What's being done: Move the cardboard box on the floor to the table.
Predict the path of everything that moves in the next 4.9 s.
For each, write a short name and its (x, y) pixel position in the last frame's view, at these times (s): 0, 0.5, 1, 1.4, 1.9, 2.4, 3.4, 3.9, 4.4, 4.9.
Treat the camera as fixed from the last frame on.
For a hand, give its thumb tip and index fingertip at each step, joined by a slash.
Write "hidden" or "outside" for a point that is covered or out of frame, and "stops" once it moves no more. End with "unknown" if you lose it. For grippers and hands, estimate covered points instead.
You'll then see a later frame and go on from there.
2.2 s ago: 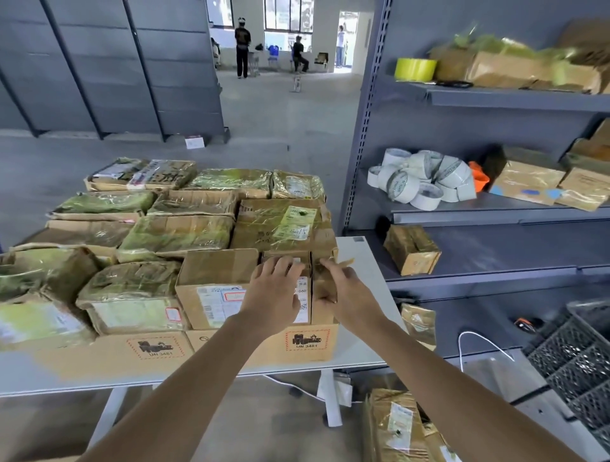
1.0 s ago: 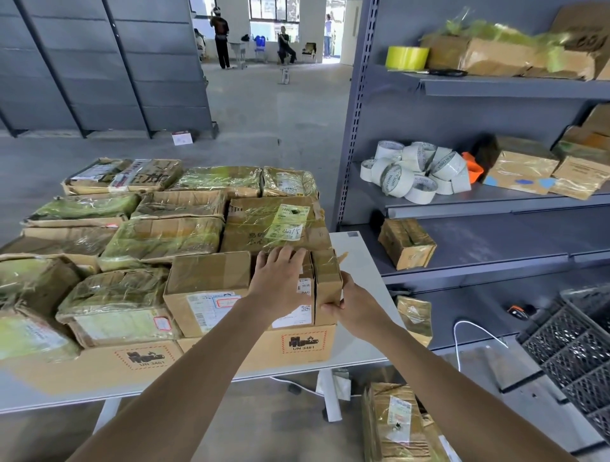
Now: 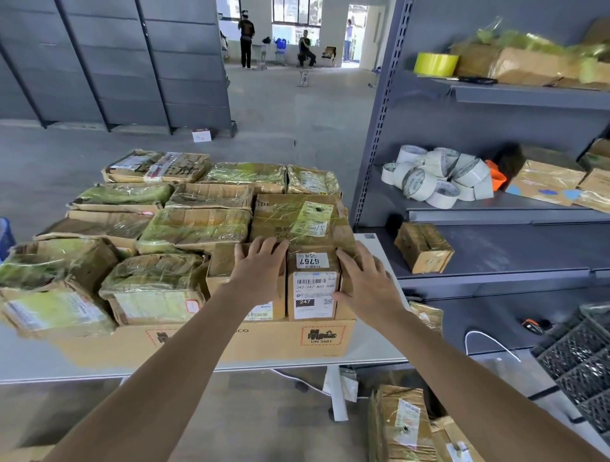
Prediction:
left hand: (279, 292)/(285, 235) (270, 295)/(265, 245) (139, 292)/(142, 249) (71, 297)/(80, 251) (74, 295)/(88, 264) (127, 289)/(136, 256) (284, 281)/(268, 255) (327, 287)/(314, 241) (361, 292)/(346, 237) (360, 292)/(343, 240)
right hand: (332, 291)/(340, 248) (305, 279)/(306, 241) (190, 287)/(195, 251) (152, 296)/(159, 263) (181, 292)/(175, 268) (168, 276)/(176, 257) (307, 260)/(307, 247) (335, 243)/(339, 230) (352, 230)/(344, 236) (344, 260)/(341, 257)

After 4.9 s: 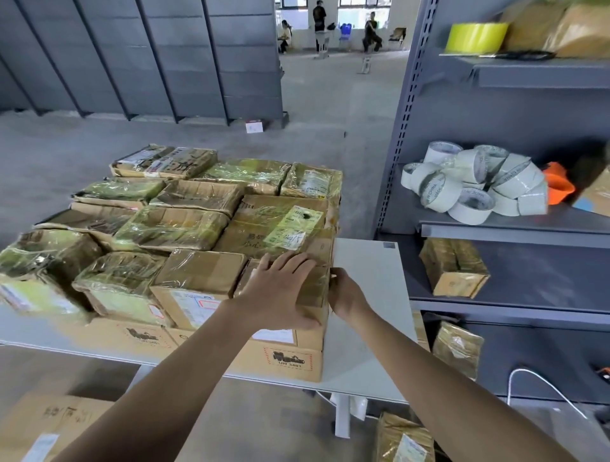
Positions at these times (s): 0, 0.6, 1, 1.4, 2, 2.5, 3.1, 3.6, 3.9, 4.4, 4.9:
crumpled cardboard box with yellow-green tape: (43, 271) (43, 271) (43, 271) (43, 271) (43, 271) (43, 271) (55, 272) (89, 269) (83, 273) (84, 274) (64, 276)
left hand: (320, 323)/(315, 257) (320, 321)/(312, 254) (318, 321)/(312, 257) (319, 321)/(309, 257) (232, 287)/(225, 244) (15, 321)/(18, 275) outside/(3, 229) (38, 229)/(68, 234) (24, 226)/(65, 229) (29, 245)/(68, 257) (2, 240)/(24, 228)
right hand: (325, 278)/(327, 273) (326, 270)/(327, 275) (334, 249)/(326, 256) (324, 245)/(330, 245) (260, 233)/(272, 215) (82, 268)/(109, 246) (51, 223)/(71, 212) (57, 248)/(72, 224) (54, 244)/(74, 224) (37, 246)/(62, 227) (18, 247)/(52, 237)

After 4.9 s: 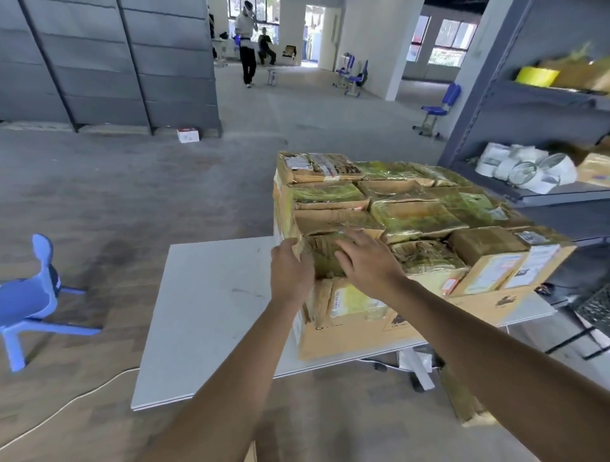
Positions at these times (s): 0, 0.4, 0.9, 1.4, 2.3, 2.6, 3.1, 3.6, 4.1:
left hand: (301, 251)/(296, 238) (358, 280)/(357, 267) (386, 288)/(392, 256) (440, 271)/(440, 246) (497, 251)/(472, 219) (481, 226)/(457, 210) (469, 212)/(450, 197) (465, 213)/(445, 202) (465, 213)/(443, 203)
right hand: (338, 251)/(337, 241) (383, 254)/(378, 241) (435, 257)/(428, 244) (487, 244)/(473, 231) (486, 235)/(474, 218) (475, 219)/(468, 220) (451, 189)/(440, 178) (425, 180)/(423, 183) (427, 178)/(421, 178)

